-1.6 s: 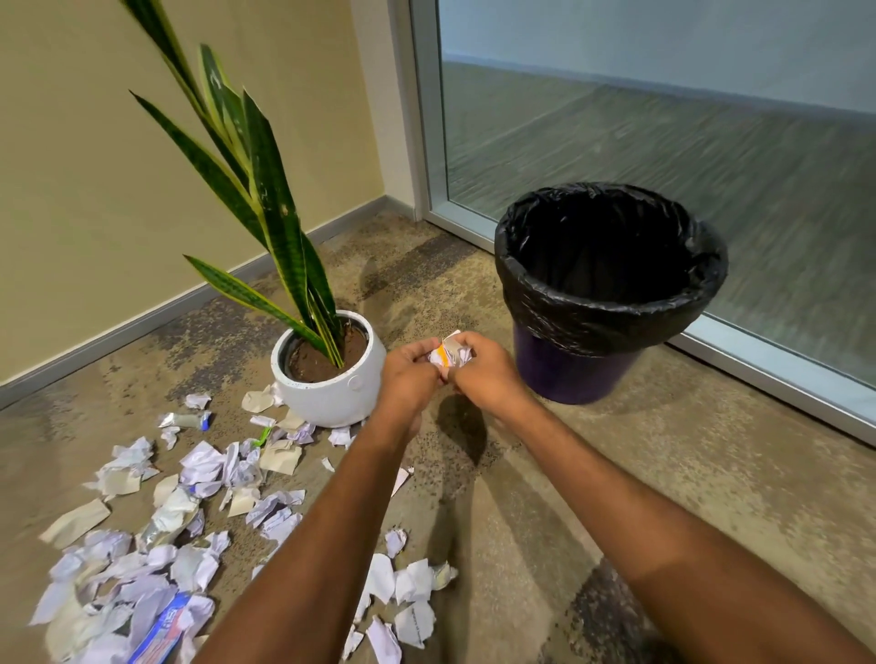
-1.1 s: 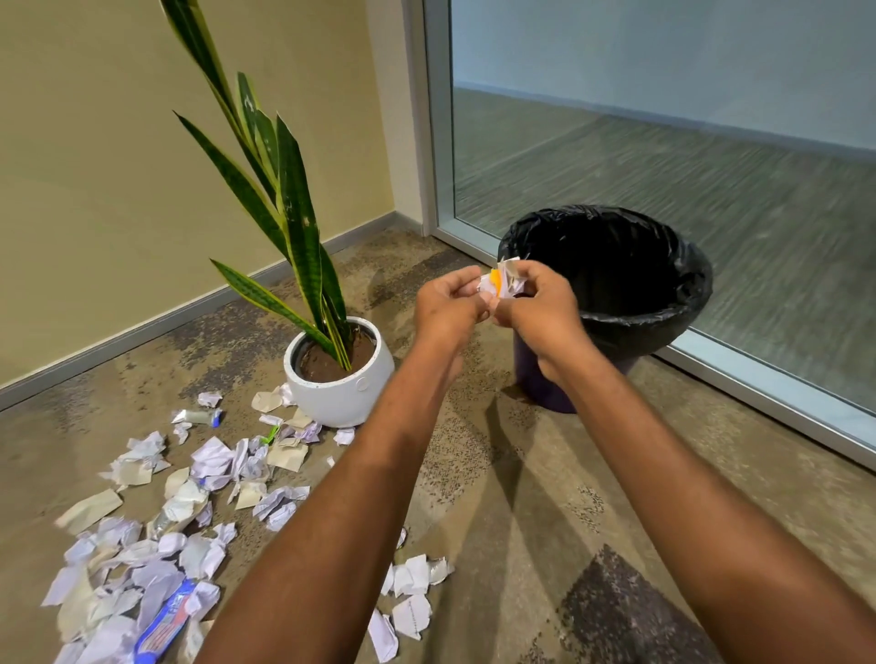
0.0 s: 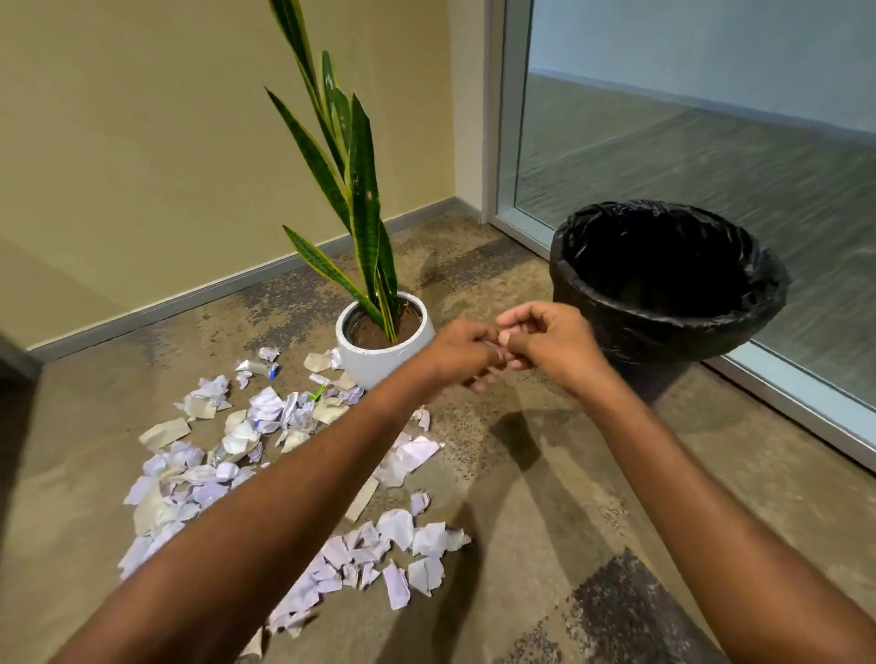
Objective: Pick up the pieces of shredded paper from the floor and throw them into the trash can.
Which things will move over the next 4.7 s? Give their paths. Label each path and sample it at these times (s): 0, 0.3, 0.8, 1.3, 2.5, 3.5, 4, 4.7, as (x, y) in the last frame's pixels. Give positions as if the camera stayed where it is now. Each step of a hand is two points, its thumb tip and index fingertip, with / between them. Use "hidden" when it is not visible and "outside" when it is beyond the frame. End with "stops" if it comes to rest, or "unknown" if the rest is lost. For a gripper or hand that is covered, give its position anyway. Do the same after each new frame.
bunch of white paper scraps: (418, 550) (418, 550) (410, 550) (407, 561) (446, 482) (626, 245) hidden hidden
left hand: (490, 368)/(496, 362) (416, 493)/(417, 469) (397, 614)/(391, 550) (392, 572)/(393, 555) (435, 498)/(438, 490) (615, 268)/(624, 251) (601, 267)/(632, 234) (473, 373)/(481, 359)
right hand: (501, 349)/(497, 335) (446, 464)/(438, 443) (441, 590)/(416, 492) (436, 561)/(412, 538) (443, 503)/(443, 485) (627, 261)/(628, 247) (652, 254)/(661, 232) (498, 314)/(490, 310)

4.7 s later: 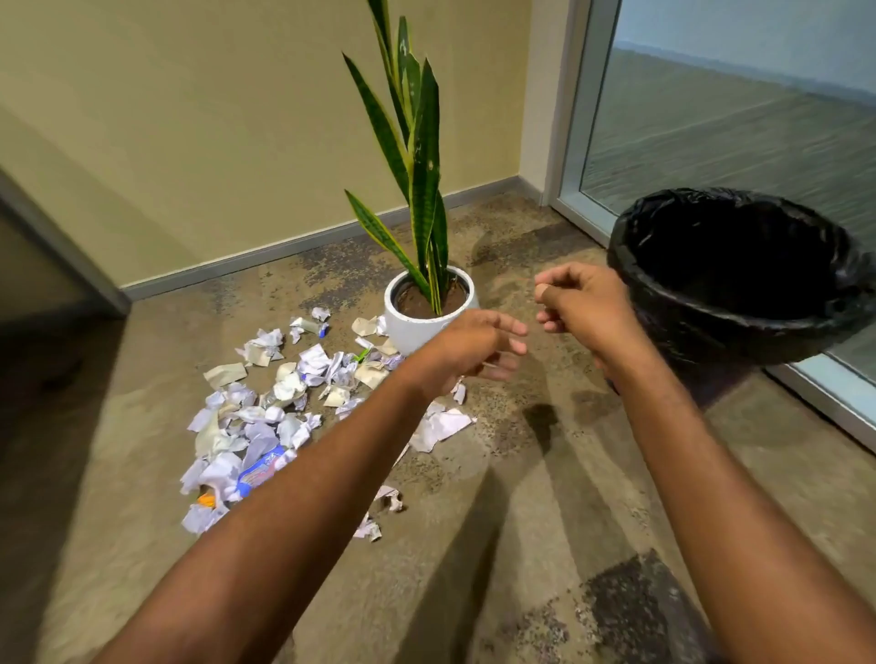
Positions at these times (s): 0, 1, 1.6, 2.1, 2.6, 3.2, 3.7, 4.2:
bunch of white and beige paper scraps: (438, 429) (389, 446) (364, 447) (386, 462) (457, 425) (606, 273) (703, 247) hidden
left hand: (512, 350)/(522, 338) (368, 470)/(350, 432) (355, 461)/(359, 440) (375, 472)/(387, 451) (442, 437)/(456, 417) (603, 280)/(602, 257) (665, 246)/(670, 208) (576, 272)/(592, 242)
right hand: (545, 294)/(537, 288) (406, 469)/(415, 411) (364, 469)/(366, 433) (383, 474)/(377, 445) (447, 429)/(446, 407) (587, 277)/(596, 248) (693, 242)/(707, 223) (635, 243)/(634, 232)

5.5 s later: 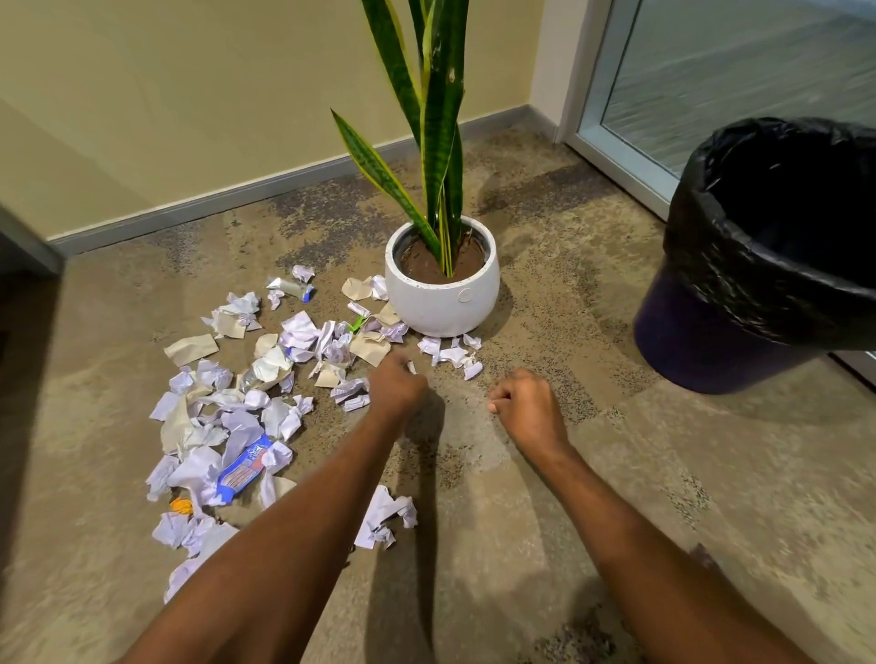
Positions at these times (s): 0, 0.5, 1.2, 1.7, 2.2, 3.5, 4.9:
bunch of small white paper scraps: (453, 353) (453, 353) (453, 353) (453, 353) (456, 352) (455, 406) (804, 181)
left hand: (414, 385)/(415, 364) (418, 396)/(421, 375) (429, 403)/(426, 396) (430, 407)/(429, 396) (439, 392)/(438, 378) (433, 412)/(450, 414) (742, 231)/(767, 191)
right hand: (501, 406)/(496, 411) (543, 349)/(537, 350) (801, 215)/(795, 199) (742, 203)/(734, 177) (458, 382)/(476, 342) (482, 414)/(461, 401) (767, 216)/(777, 191)

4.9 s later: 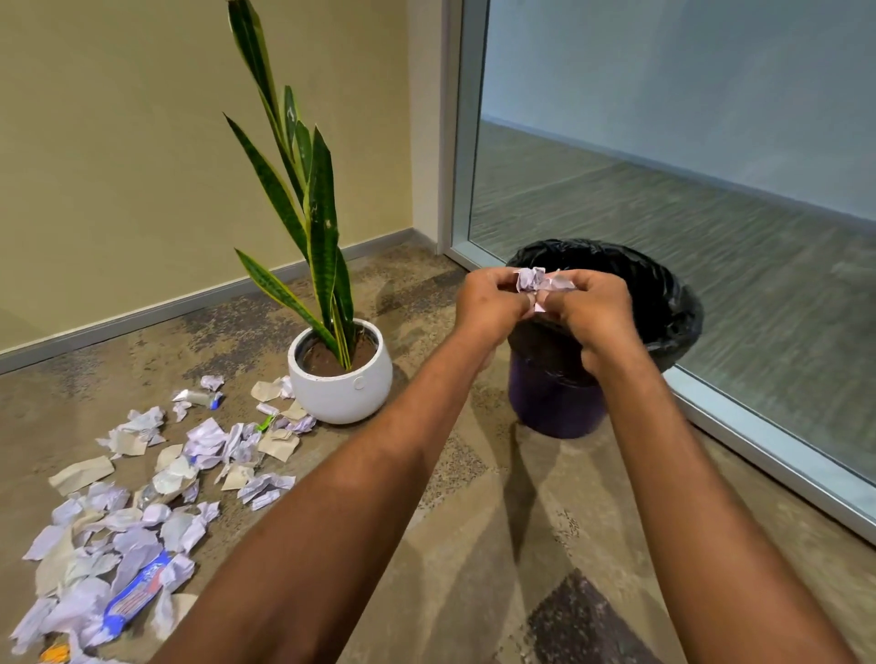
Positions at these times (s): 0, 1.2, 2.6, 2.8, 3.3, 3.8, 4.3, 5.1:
tiny white paper fleck: hidden (392, 462) (421, 406) hidden hidden hidden hidden hidden
bunch of crumpled lilac-white paper: (290, 615) (290, 615) (290, 615) (290, 615) (290, 615) (290, 615) (270, 616) (297, 572)
left hand: (526, 315)/(534, 290) (397, 408)/(396, 395) (320, 490)/(322, 474) (343, 449)/(348, 445) (375, 434)/(380, 429) (305, 515)/(305, 501) outside/(233, 609) (316, 591)/(304, 585)
right hand: (535, 305)/(538, 290) (431, 398)/(422, 392) (428, 405)/(421, 391) (479, 331)/(470, 317) (586, 298)/(579, 283) (393, 414)/(388, 399) outside/(296, 587) (310, 609)/(295, 558)

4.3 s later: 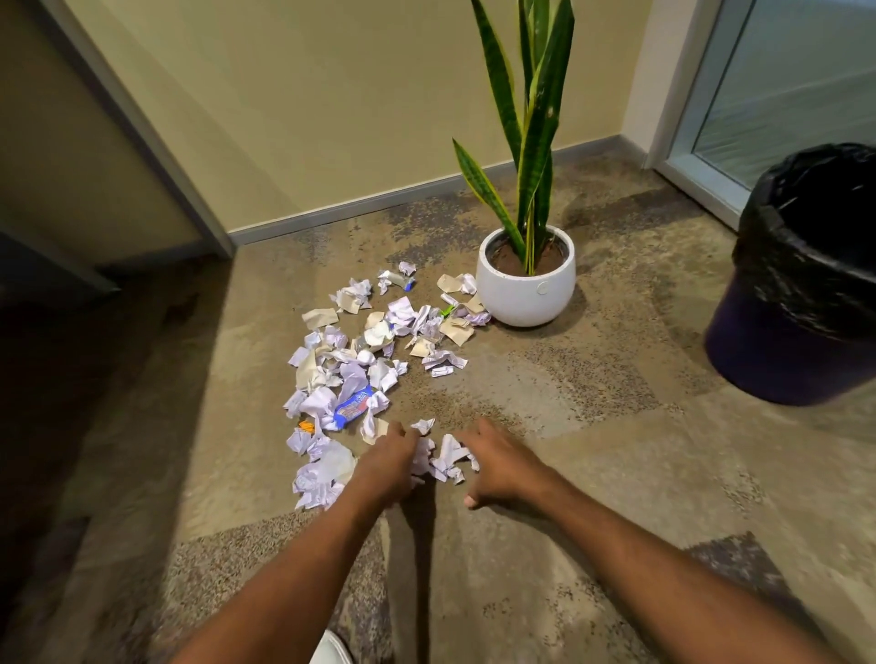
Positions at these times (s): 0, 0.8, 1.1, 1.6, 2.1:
bunch of crumpled lilac-white paper: (439, 456) (468, 430) (508, 369) (688, 248) outside
left hand: (410, 483)/(414, 441) (483, 449)/(472, 442) (507, 399)/(511, 374) (693, 283)/(706, 254) (855, 216)/(870, 190)
right hand: (464, 507)/(462, 443) (474, 460)/(467, 419) (510, 404)/(509, 355) (671, 292)/(684, 232) (857, 214)/outside

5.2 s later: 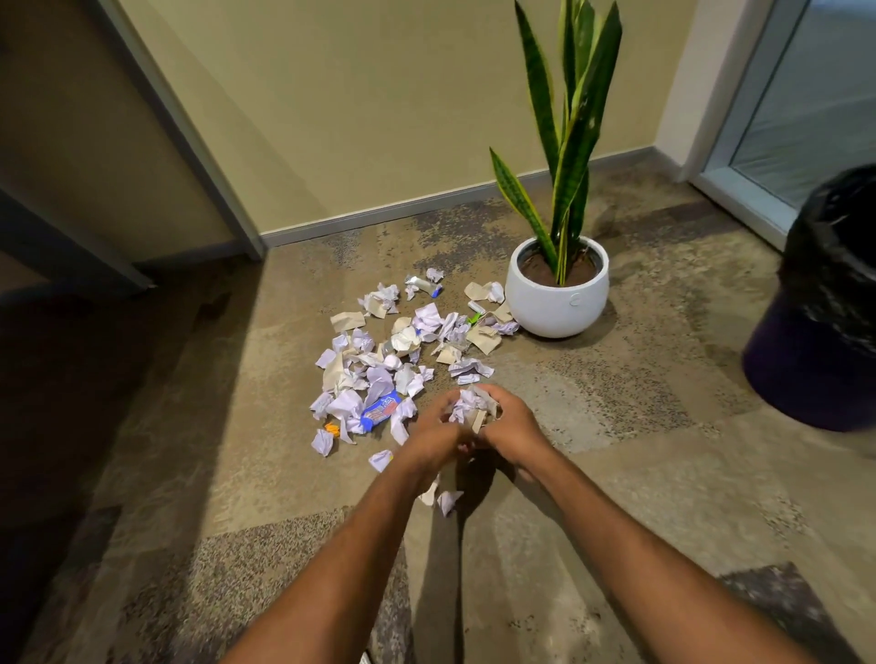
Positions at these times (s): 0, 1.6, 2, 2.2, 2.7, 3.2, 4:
left hand: (479, 443)/(480, 394) outside (646, 248)/(672, 271) (545, 303)/(565, 318) (379, 443)/(377, 413) (381, 488)/(341, 431) (377, 437)/(376, 408)

